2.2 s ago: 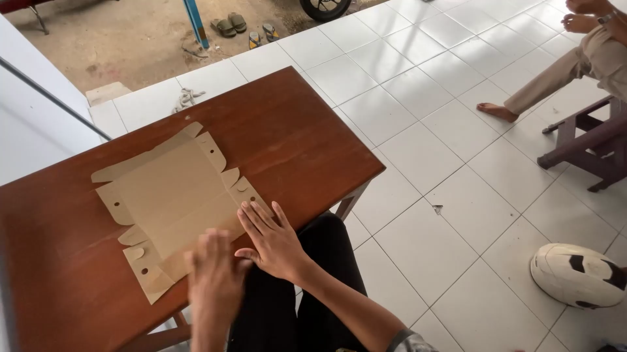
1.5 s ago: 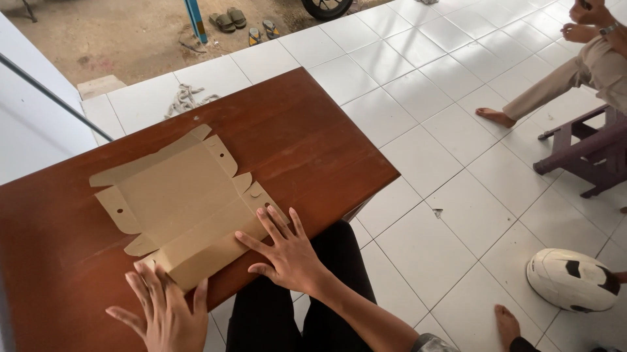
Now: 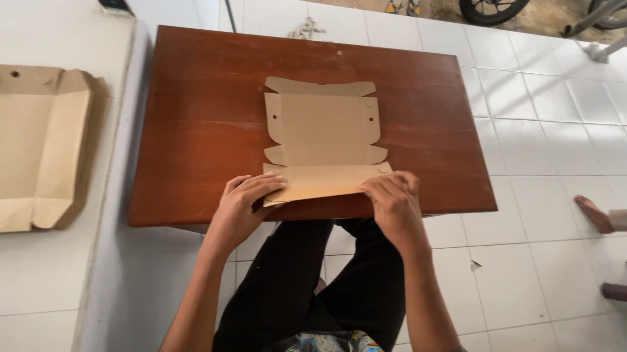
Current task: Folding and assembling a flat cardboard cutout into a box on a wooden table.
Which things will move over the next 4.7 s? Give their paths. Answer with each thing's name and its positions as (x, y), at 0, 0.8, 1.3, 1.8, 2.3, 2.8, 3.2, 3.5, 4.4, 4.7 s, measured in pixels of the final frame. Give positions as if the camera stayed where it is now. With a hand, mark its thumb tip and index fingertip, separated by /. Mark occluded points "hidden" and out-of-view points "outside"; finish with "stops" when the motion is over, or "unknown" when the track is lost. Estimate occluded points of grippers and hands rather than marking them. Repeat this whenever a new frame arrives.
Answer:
brown cardboard box cutout: (323, 144) (321, 120) (332, 115) (327, 121) (324, 121) (325, 120) (330, 119) (323, 119) (318, 116) (326, 124)
left hand: (280, 206)/(284, 189) (299, 155)/(298, 123) (325, 145)/(323, 113) (311, 136)/(307, 113) (351, 134)/(351, 111) (308, 109)/(308, 89) (305, 108)/(308, 90) (306, 108)/(307, 91) (287, 73)/(292, 56) (281, 66)/(285, 57)
right hand: (366, 192)/(360, 192) (353, 123)/(339, 112) (327, 132)/(327, 109) (349, 141)/(356, 117) (353, 141)/(356, 116) (350, 140)/(356, 117) (304, 131)/(311, 104) (352, 133)/(369, 108) (341, 147)/(337, 92) (348, 161)/(351, 154)

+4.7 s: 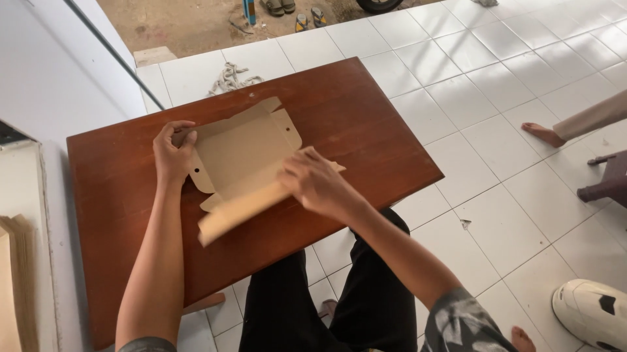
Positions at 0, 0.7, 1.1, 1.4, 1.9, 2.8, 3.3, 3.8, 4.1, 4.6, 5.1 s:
brown cardboard box cutout: (257, 168) (266, 191) (271, 187) (273, 194) (276, 194) (275, 192) (263, 176) (262, 170) (246, 161) (244, 161) (258, 165)
left hand: (195, 133)/(195, 124) (203, 138)/(199, 124) (208, 142)/(203, 129) (215, 147)/(214, 150) (217, 160)/(217, 159) (221, 146)/(211, 145) (213, 141)/(213, 138) (229, 161)/(228, 143) (233, 152)/(223, 134) (241, 158)/(219, 132) (252, 160)/(231, 136)
right hand: (289, 194)/(287, 188) (332, 239)/(315, 235) (294, 240)/(287, 210) (197, 157)/(195, 125) (244, 152)/(247, 129) (257, 134)/(248, 111) (267, 118)/(262, 124) (274, 135)/(271, 141) (267, 154)/(252, 155) (243, 164)/(238, 146) (257, 136)/(259, 116)

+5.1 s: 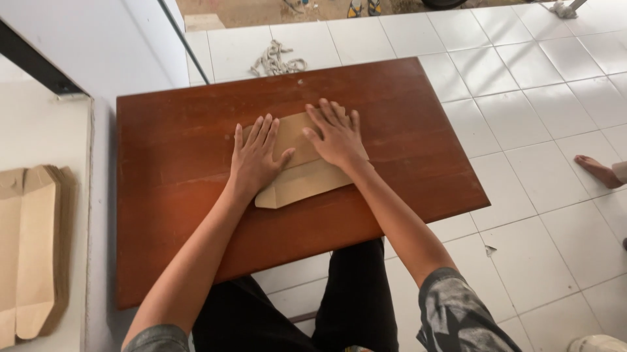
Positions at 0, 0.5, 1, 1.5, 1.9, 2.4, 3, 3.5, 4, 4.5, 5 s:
brown cardboard box cutout: (299, 158) (303, 158) (302, 154) (302, 154) (297, 156) (305, 157) (309, 158) (305, 146) (300, 145) stops
left hand: (295, 152)/(277, 123) (332, 140)/(319, 113) (279, 149)/(260, 125) (296, 152)/(282, 124) (284, 162)/(261, 129) (302, 153)/(277, 119) (208, 112)/(260, 114) (250, 118)/(249, 117) (249, 124)/(250, 107) (250, 124)/(246, 100) (264, 127)/(248, 102)
right hand: (304, 129)/(308, 107) (330, 124)/(336, 103) (332, 123)/(337, 104) (295, 142)/(284, 122) (295, 143)/(286, 122) (302, 160)/(294, 122) (332, 125)/(335, 97) (337, 114)/(363, 68) (335, 117)/(338, 98) (340, 114)/(337, 105) (340, 117)/(338, 109)

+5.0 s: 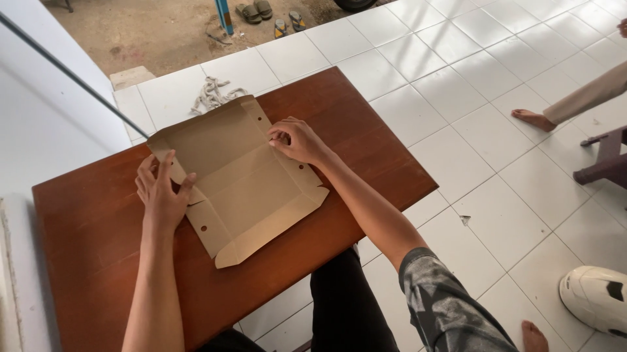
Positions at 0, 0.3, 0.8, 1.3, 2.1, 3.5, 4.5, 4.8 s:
brown cardboard box cutout: (238, 179) (239, 179) (237, 175) (241, 173) (243, 167) (254, 197) (255, 207) (255, 215)
left hand: (193, 174)/(170, 154) (186, 178)/(172, 211) (212, 240)/(206, 249) (224, 259)/(233, 224) (272, 231)/(267, 213) (260, 300)/(239, 270) (235, 270)/(220, 245) (242, 275)/(224, 248)
right hand: (270, 142)/(267, 135) (266, 162)/(259, 135) (264, 156)/(264, 135) (265, 148)/(270, 133) (268, 138)/(272, 129) (262, 299)/(251, 268) (260, 311)/(249, 290) (257, 312)/(255, 306)

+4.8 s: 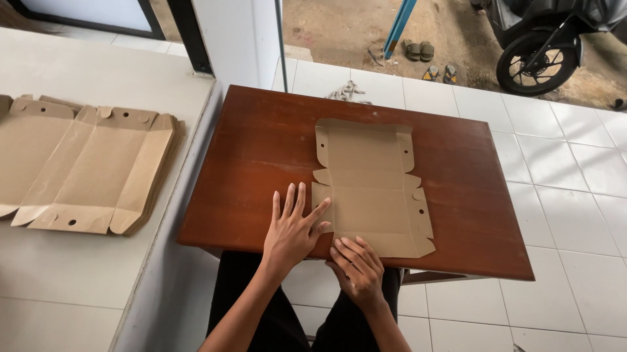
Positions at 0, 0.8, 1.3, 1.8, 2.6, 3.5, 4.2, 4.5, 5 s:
left hand: (329, 225)/(330, 198) (349, 228)/(352, 205) (343, 236)/(349, 206) (333, 211)/(322, 171) (352, 199)/(347, 169) (348, 191)/(335, 148) (354, 183)/(350, 147) (362, 157)/(360, 144) (352, 164)/(352, 143)
right hand: (328, 257)/(331, 251) (331, 259)/(330, 261) (332, 253)/(336, 247) (334, 252)/(336, 228) (339, 252)/(340, 228) stops

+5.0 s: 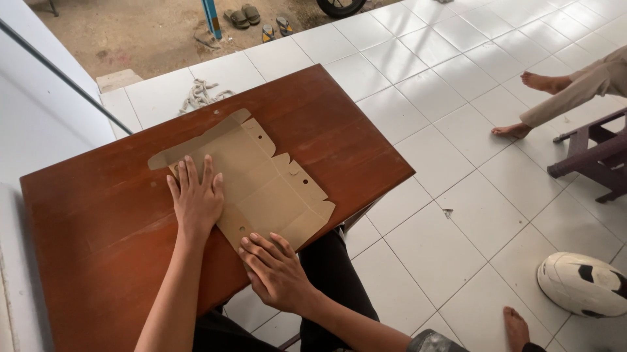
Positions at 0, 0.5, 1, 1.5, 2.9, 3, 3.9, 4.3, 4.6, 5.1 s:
brown cardboard box cutout: (249, 184) (248, 185) (243, 184) (229, 180) (239, 195) (238, 196) (234, 198) (237, 202) stops
left hand: (220, 177)/(207, 157) (213, 177)/(205, 155) (212, 177)/(206, 157) (170, 164)/(131, 153) (196, 158)/(167, 148) (197, 158)/(166, 147) (175, 173)/(167, 138) (188, 164)/(180, 145) (187, 164)/(179, 144) (197, 155)/(176, 144)
right hand: (248, 270)/(239, 251) (249, 272)/(240, 253) (240, 267)/(234, 248) (226, 269)/(205, 243) (213, 143)/(208, 121) (209, 144)/(207, 122) (227, 124)/(227, 118) (221, 129)/(223, 128) (209, 141)/(211, 110) (214, 164)/(214, 135)

